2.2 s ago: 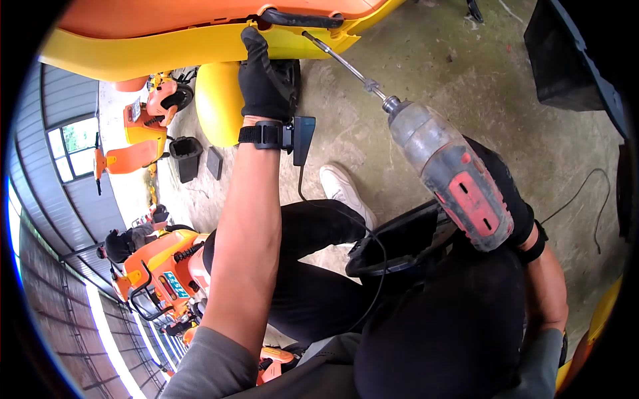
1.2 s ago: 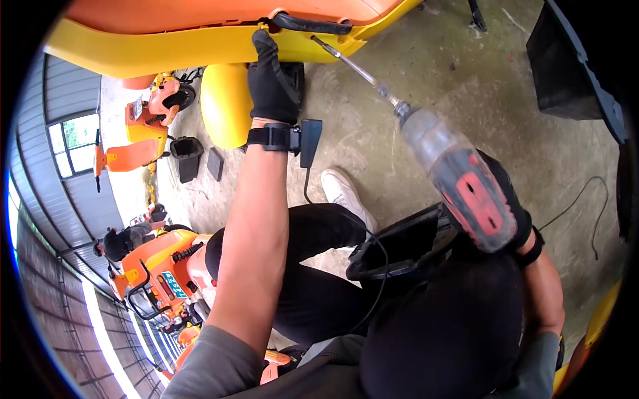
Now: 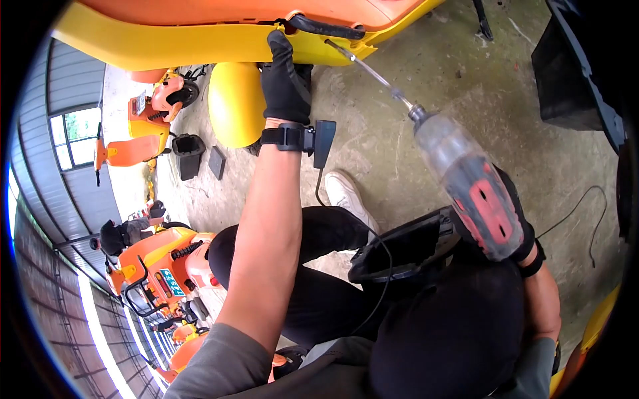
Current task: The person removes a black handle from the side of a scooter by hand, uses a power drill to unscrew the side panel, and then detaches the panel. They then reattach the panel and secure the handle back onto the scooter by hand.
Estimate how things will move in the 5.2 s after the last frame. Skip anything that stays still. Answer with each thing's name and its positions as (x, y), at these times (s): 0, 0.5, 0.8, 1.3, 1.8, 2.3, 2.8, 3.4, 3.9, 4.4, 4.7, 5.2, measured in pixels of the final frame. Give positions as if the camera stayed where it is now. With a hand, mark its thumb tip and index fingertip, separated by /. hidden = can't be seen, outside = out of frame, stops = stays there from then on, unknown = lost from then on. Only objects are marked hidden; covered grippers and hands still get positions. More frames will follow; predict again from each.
red and grey power drill: (466, 184) (466, 185) (464, 186) (475, 188) (484, 191) (483, 192) (483, 192) (478, 189) (478, 185) (476, 182) (475, 181) (466, 183)
right hand: (466, 231)/(466, 167) (469, 214)/(465, 163) (466, 220)/(464, 161) (474, 219)/(471, 168) (486, 212)/(478, 173) (482, 214)/(478, 176) (487, 211)/(478, 176) (480, 207)/(473, 174) (480, 205)/(474, 168) (478, 207)/(475, 164) (474, 206)/(472, 163) (480, 202)/(468, 157)

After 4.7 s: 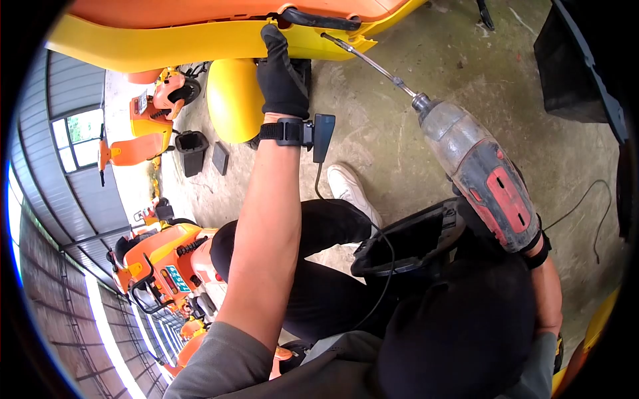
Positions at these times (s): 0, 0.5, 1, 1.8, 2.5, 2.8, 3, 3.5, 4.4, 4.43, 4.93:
red and grey power drill: (477, 174) (468, 176) (464, 178) (470, 174) (467, 176) (487, 179) (478, 184) (502, 177) (547, 173) (539, 170) (477, 140)
yellow scooter side panel: (205, 41) (203, 41) (203, 41) (205, 42) (201, 45) (204, 45) (204, 45) (217, 37) (217, 37) (212, 37) (198, 69)
left hand: (268, 30)/(281, 26) (260, 32)/(285, 23) (267, 31)/(283, 25) (270, 31)/(282, 27) (261, 31)/(286, 23) (266, 33)/(291, 25) (267, 33)/(288, 26) (278, 31)/(280, 24) (277, 32)/(285, 21) (276, 33)/(287, 22) (256, 58)/(289, 40)
right hand: (477, 199)/(475, 154) (482, 195)/(470, 149) (473, 203)/(467, 150) (477, 203)/(467, 153) (477, 200)/(470, 149) (507, 192)/(491, 154) (489, 190)/(476, 151) (489, 201)/(482, 160) (526, 204)/(533, 177) (521, 199)/(529, 172) (486, 154)/(494, 136)

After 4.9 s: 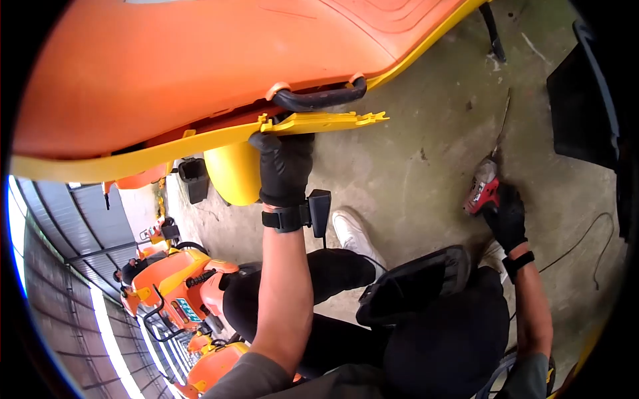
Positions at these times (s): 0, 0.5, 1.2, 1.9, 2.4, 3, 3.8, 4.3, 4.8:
yellow scooter side panel: (190, 146) (193, 158) (207, 127) (295, 60) (290, 31) (282, 14) (272, 32) (252, 75) (175, 110)
left hand: (250, 131)/(286, 102) (241, 151)/(279, 105) (301, 139)/(292, 123) (303, 115)/(285, 109) (303, 111)/(290, 102) (310, 104)/(294, 105) (310, 100)/(291, 103) (309, 104)/(286, 96) (280, 108)/(254, 108)
right hand: (491, 204)/(501, 185) (371, 148)/(373, 112) (363, 119)/(370, 105) (368, 101)/(376, 86) (369, 98)/(377, 86) (375, 89)/(380, 75) (350, 97)/(338, 62) (318, 106)/(317, 78) (311, 93)/(314, 70)

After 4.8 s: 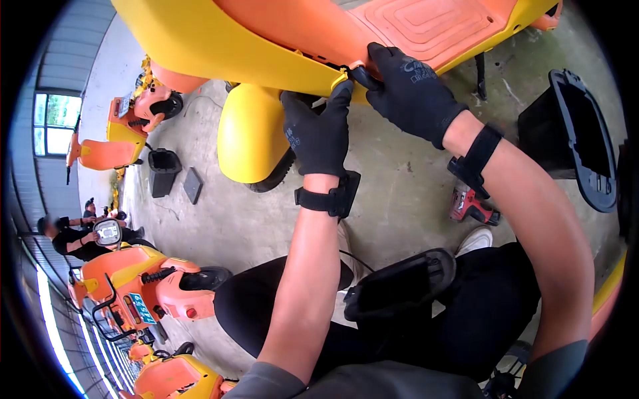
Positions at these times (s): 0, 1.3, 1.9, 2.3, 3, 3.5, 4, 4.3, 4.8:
yellow scooter side panel: (238, 52) (182, 56) (182, 53) (184, 51) (252, 48) (291, 40) (318, 66) (273, 63) (310, 71)
left hand: (343, 83)/(313, 78) (312, 69)/(274, 82) (312, 65)/(284, 70) (305, 66)/(287, 69) (310, 68)/(278, 73) (315, 65)/(282, 63) (329, 81)/(308, 68) (353, 84)/(345, 75) (333, 68)/(334, 74)
right hand: (370, 79)/(377, 63) (366, 77)/(376, 55) (366, 77)/(375, 53) (370, 88)/(371, 47) (461, 68)/(454, 42) (323, 32)/outside (419, 119)/(407, 117) (407, 98)/(378, 101) (412, 97)/(379, 86)

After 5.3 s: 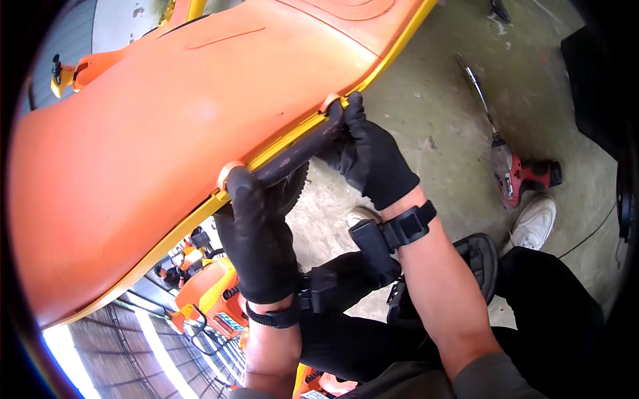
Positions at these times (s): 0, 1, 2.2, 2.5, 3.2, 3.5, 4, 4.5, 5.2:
yellow scooter side panel: (174, 237) (170, 240) (169, 240) (168, 239) (170, 233) (168, 234) (164, 242) (169, 238) (164, 249)
left hand: (232, 173)/(243, 153) (244, 177)/(229, 149) (259, 171)/(246, 155) (258, 170)/(245, 154) (262, 172)/(239, 156) (260, 185)/(246, 158) (260, 167)/(248, 157) (242, 172)/(239, 154) (231, 170)/(242, 148)
right hand: (362, 91)/(320, 102) (372, 87)/(316, 96) (361, 87)/(315, 98) (352, 82)/(300, 97) (323, 87)/(283, 109) (323, 87)/(284, 107) (332, 77)/(292, 96) (324, 101)/(306, 95) (323, 101)/(332, 123)

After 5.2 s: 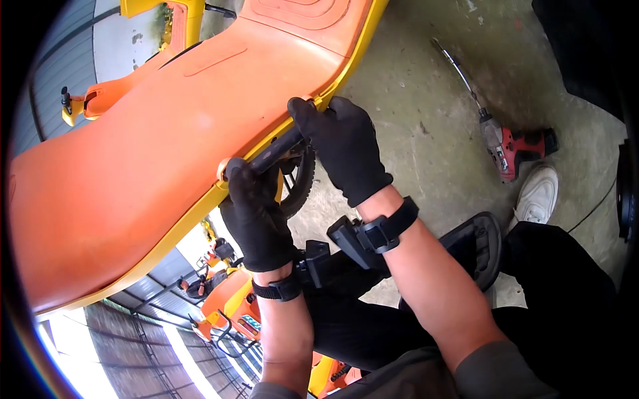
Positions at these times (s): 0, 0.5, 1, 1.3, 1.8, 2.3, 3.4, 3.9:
left hand: (229, 166)/(239, 150) (272, 170)/(235, 151) (229, 162)/(242, 147) (241, 157)/(246, 151) (241, 155)/(249, 149) (255, 159)/(247, 142) (274, 157)/(246, 142) (273, 162)/(245, 138)
right hand: (293, 103)/(309, 120) (300, 102)/(312, 123) (296, 107)/(295, 124) (299, 103)/(295, 112) (362, 88)/(328, 100) (305, 96)/(293, 111) (290, 96)/(276, 99) (300, 88)/(271, 98)

